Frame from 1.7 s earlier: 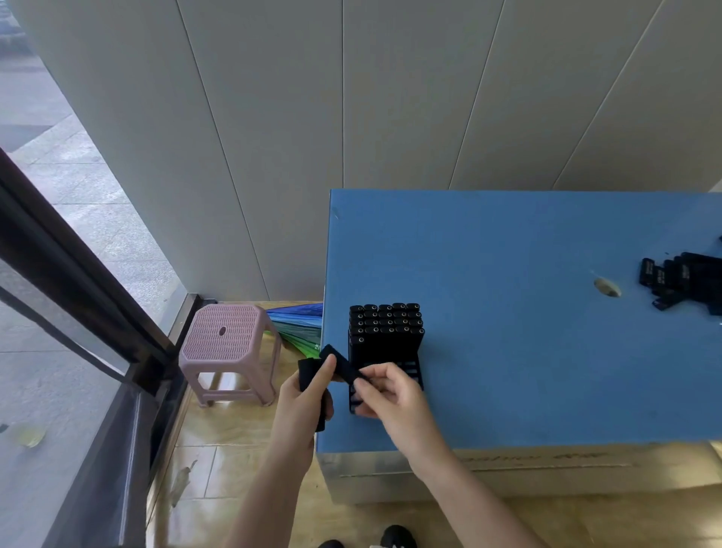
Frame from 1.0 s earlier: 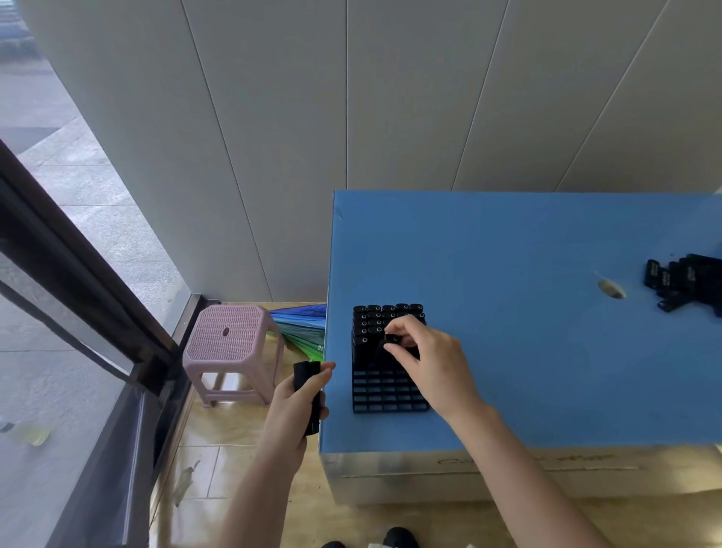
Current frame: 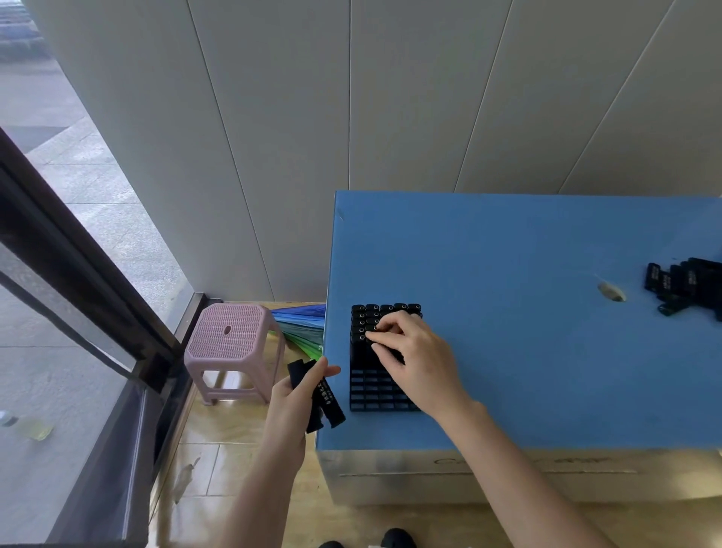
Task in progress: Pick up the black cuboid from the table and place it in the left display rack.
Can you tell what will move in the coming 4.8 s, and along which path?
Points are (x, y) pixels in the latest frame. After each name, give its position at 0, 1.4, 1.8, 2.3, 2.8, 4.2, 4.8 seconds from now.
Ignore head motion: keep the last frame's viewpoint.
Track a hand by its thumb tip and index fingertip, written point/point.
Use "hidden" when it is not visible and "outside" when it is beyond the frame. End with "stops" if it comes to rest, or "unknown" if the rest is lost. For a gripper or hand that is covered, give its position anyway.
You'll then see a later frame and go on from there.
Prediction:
black cuboid lighter: (326, 398) (401, 341) (389, 343) (389, 344) (389, 344) (389, 344) hidden
black cuboid lighter: (305, 393) (316, 395) (316, 390) (347, 378) (393, 369) (406, 346) hidden
left hand: (326, 356)/(339, 368) (318, 365)/(324, 375) (323, 361)/(327, 369) (338, 361)/(341, 357) (334, 372)/(333, 369) (403, 412)/(402, 399) outside
right hand: (375, 340)/(368, 333) (396, 347)/(396, 333) (384, 344)/(384, 345) (364, 377)/(359, 363) (407, 365)/(411, 351) (498, 396)/(497, 365) outside

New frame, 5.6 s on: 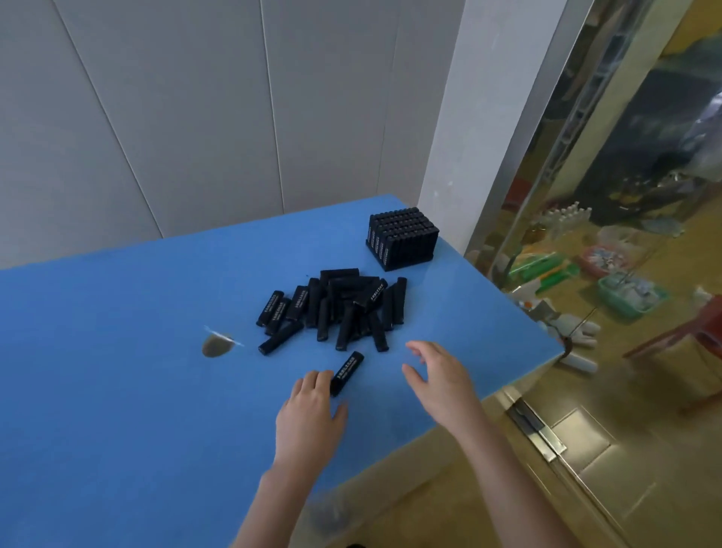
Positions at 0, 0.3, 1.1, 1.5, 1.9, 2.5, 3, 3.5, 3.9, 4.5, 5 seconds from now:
black cuboid lighter: hidden hidden (408, 296) (416, 293) (362, 348) outside outside outside outside outside outside
black cuboid lighter: hidden hidden hidden hidden (278, 420) outside hidden outside outside outside outside
black cuboid lighter: (346, 373) (349, 369) hidden hidden (280, 433) outside hidden hidden outside outside outside
left hand: (345, 385)/(331, 357) (356, 405)/(341, 384) (353, 308)/(338, 319) (346, 310)/(342, 323) (279, 392)/(282, 394) outside outside unknown
right hand: (405, 360)/(405, 339) (395, 306)/(407, 295) (401, 305)/(405, 300) (400, 297)/(405, 297) (337, 340)/(325, 348) outside outside outside outside outside outside

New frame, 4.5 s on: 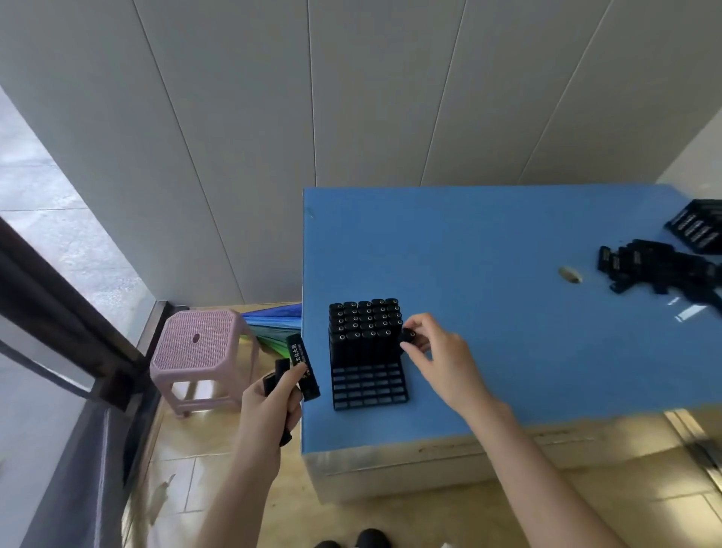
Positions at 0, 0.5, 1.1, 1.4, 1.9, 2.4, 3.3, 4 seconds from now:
black cuboid lighter: (302, 367) (309, 370) (337, 371) (351, 369) (353, 356) (339, 356) stops
black cuboid lighter: (283, 395) (289, 399) (317, 402) (313, 409) (289, 420) (292, 417) (352, 375) (355, 349)
black cuboid lighter: (275, 408) (281, 414) (305, 420) (300, 426) (285, 438) (275, 444) (287, 431) (281, 434)
left hand: (304, 367)/(283, 392) (310, 371)/(293, 396) (339, 375)/(333, 401) (334, 381)/(326, 400) (296, 389)/(298, 402) (302, 393)/(305, 404) (301, 380)/(316, 394) (286, 377)/(291, 401)
right hand: (402, 343)/(404, 328) (402, 340)/(397, 327) (358, 368)/(336, 382) (366, 365)/(349, 361) (355, 353)/(357, 336) (343, 358)/(342, 351) (361, 371)/(366, 362) (354, 353)/(346, 345)

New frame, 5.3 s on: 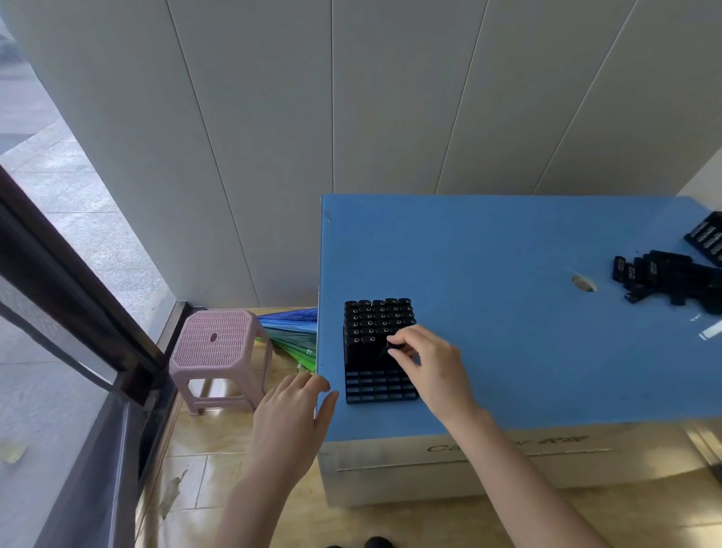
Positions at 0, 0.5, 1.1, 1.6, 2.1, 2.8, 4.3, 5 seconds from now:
black cuboid lighter: hidden hidden hidden hidden hidden hidden (706, 288) outside
black cuboid lighter: hidden hidden hidden hidden hidden hidden (704, 291) outside
left hand: (336, 401)/(330, 399) (345, 385)/(341, 380) (575, 388)/(566, 375) outside outside (714, 284)/(685, 275) (711, 297)/(716, 297) outside
right hand: (389, 351)/(389, 343) (390, 355)/(381, 332) (632, 392)/(615, 381) outside outside outside outside outside

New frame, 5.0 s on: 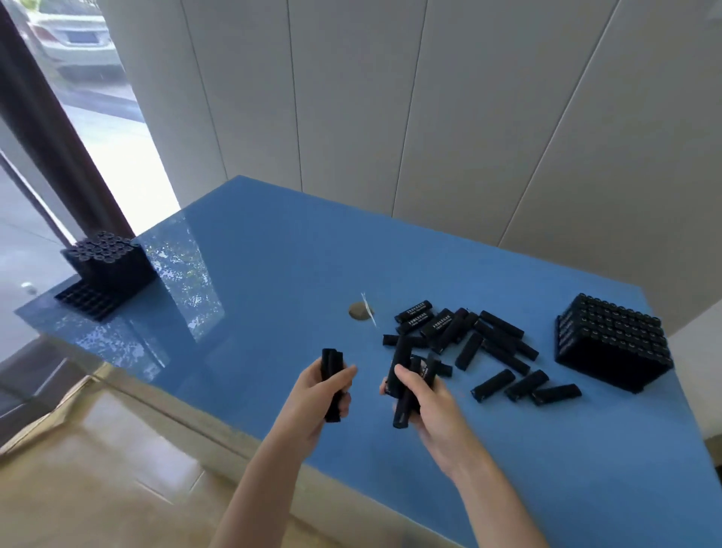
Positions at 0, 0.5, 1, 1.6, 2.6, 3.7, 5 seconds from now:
black cuboid lighter: (415, 394) (191, 361) (77, 302) (70, 269) (90, 273) hidden (86, 267)
black cuboid lighter: hidden hidden (33, 321) outside (10, 234) (5, 233) (79, 262)
black cuboid lighter: (398, 365) (166, 346) (57, 297) (6, 258) (26, 225) (32, 221) (39, 233)
black cuboid lighter: (335, 385) (110, 382) (44, 320) outside (12, 238) (15, 234) (13, 245)
black cuboid lighter: (328, 385) (101, 387) (36, 324) outside (5, 240) (7, 239) (5, 248)
left hand: (358, 369)/(347, 375) (152, 354)/(143, 375) (63, 282)/(92, 291) (20, 250)/(36, 257) (39, 224)/(42, 229) (39, 220)/(53, 226) (39, 227)/(48, 239)
right hand: (394, 367)/(386, 373) (156, 347)/(150, 363) (49, 290)/(73, 271) (61, 265)/(53, 260) (87, 275)/(93, 263) (22, 237)/(48, 234) (92, 274)/(90, 267)

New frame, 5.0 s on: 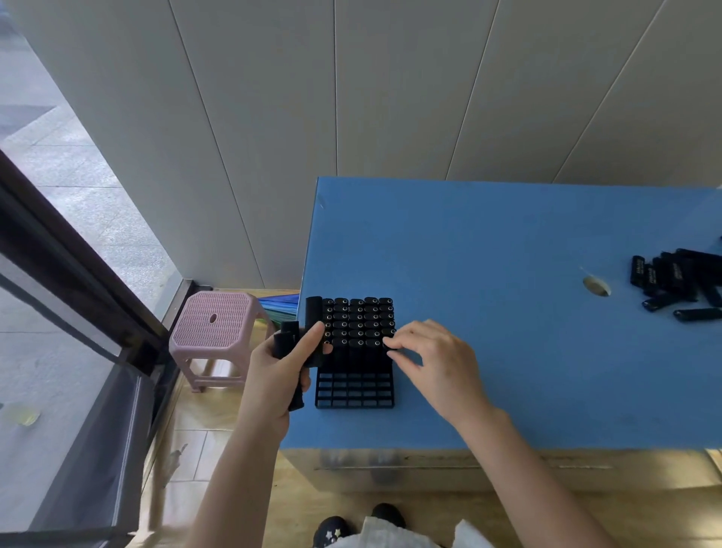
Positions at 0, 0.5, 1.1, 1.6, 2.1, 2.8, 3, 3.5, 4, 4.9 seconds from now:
black cuboid lighter: (314, 331) (332, 338) (340, 348) (324, 359) stops
black cuboid lighter: (292, 362) (306, 367) (257, 376) (261, 380) (278, 367) (348, 350) (367, 359) (346, 359) (340, 359) (340, 359)
black cuboid lighter: (285, 371) (298, 377) (246, 387) (251, 389) (265, 380) (283, 380) (257, 380) (250, 386) (262, 384) (364, 369)
left hand: (320, 324)/(322, 335) (336, 331)/(335, 343) (272, 346)/(273, 355) (274, 346)/(275, 354) (279, 327)/(295, 343) (295, 329)/(323, 328) (273, 331)/(289, 349) (269, 337)/(281, 352) (269, 334)/(282, 358) (289, 367)/(292, 371)
right hand: (388, 356)/(386, 348) (327, 354)/(328, 347) (351, 347)/(346, 334) (325, 360)/(323, 343) (318, 359)/(317, 347) (360, 341)/(343, 348) (378, 346)/(360, 344) (344, 362)/(345, 352) (334, 355)/(332, 342) (375, 366)/(378, 354)

